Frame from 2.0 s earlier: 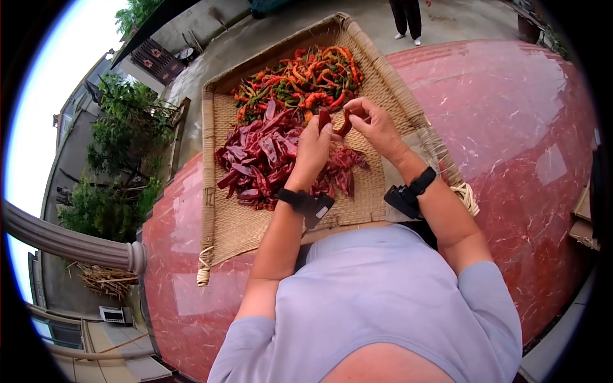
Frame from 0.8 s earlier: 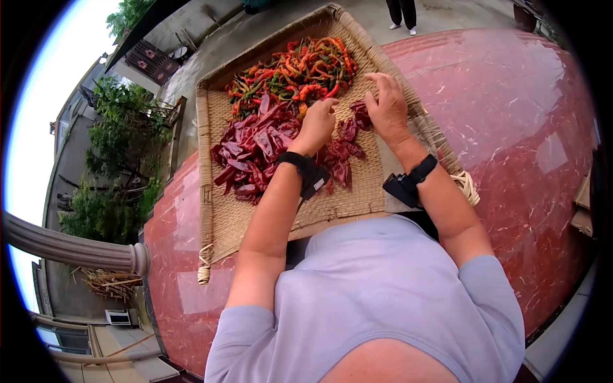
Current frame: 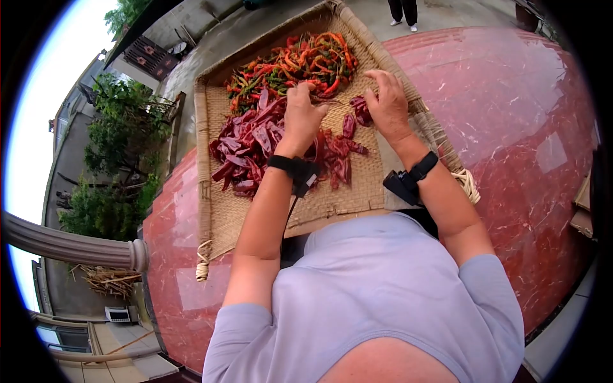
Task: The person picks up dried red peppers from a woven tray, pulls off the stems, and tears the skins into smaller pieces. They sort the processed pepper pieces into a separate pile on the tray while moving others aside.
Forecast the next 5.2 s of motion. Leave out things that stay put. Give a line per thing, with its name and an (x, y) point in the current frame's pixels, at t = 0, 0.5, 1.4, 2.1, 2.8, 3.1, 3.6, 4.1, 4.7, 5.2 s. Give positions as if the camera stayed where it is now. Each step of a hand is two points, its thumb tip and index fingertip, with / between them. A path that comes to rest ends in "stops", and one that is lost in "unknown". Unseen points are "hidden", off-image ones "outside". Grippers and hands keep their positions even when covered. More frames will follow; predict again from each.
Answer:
small dried red pepper piece: hidden hidden hidden (331, 122) (344, 95) hidden hidden hidden hidden hidden
dried red pepper skin: hidden hidden hidden hidden (339, 169) (348, 154) (335, 142) (341, 136) (338, 153) (336, 115)
left hand: (323, 102)/(312, 88) (340, 151)/(343, 142) (323, 122)/(318, 112) (319, 133)/(313, 130) (325, 180)/(344, 161) (337, 174)/(356, 159) (343, 146)/(333, 140) (333, 129)/(340, 129) (328, 137)/(331, 141) (344, 145)/(342, 141)
right hand: (371, 90)/(370, 74) (370, 89)/(368, 74) (371, 89)/(368, 75) (333, 129)/(326, 113) (360, 94)/(356, 88) (359, 96)/(354, 92) (331, 126)/(329, 115) (337, 124)/(329, 111) (348, 143)/(336, 131) (340, 116)/(332, 104)

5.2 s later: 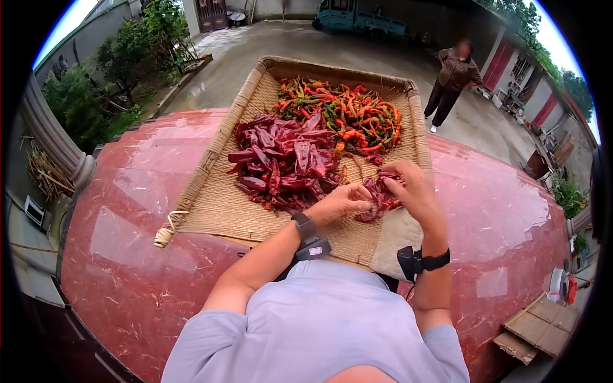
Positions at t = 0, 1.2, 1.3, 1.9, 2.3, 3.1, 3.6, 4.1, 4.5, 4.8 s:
dried dark red pepper: hidden hidden hidden (353, 151) (374, 165) (367, 172) (367, 172) hidden hidden hidden
large flat dried red pepper: hidden hidden hidden hidden hidden hidden (309, 129) (340, 144) (359, 161) (389, 157)
left hand: (372, 203)/(370, 198) (310, 169)/(295, 165) (308, 170)/(294, 165) (351, 166)/(346, 169) (367, 172)/(365, 170) (316, 167)/(322, 159) (300, 143)/(302, 125) (333, 156)/(335, 147) (346, 171)/(347, 166) (362, 195)/(361, 190)
right hand: (389, 182)/(389, 170) (365, 167)/(366, 156) (358, 169)/(359, 157) (386, 166)/(391, 156) (384, 163)/(390, 152) (387, 171)/(391, 160) (378, 169)/(380, 159) (357, 174)/(354, 166) (368, 170)/(367, 164) (394, 161)/(394, 159)

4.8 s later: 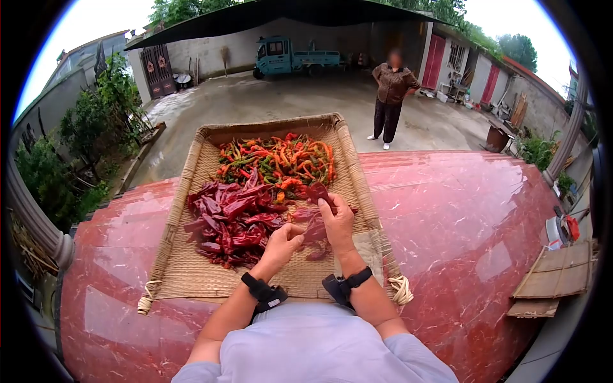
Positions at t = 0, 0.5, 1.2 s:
large flat dried red pepper: (318, 195) (290, 211) (305, 215)
left hand: (303, 237)/(302, 232) (281, 216)/(280, 212) (241, 208)/(238, 196)
right hand: (321, 198)/(322, 196) (301, 215)/(300, 211) (331, 202)/(329, 198)

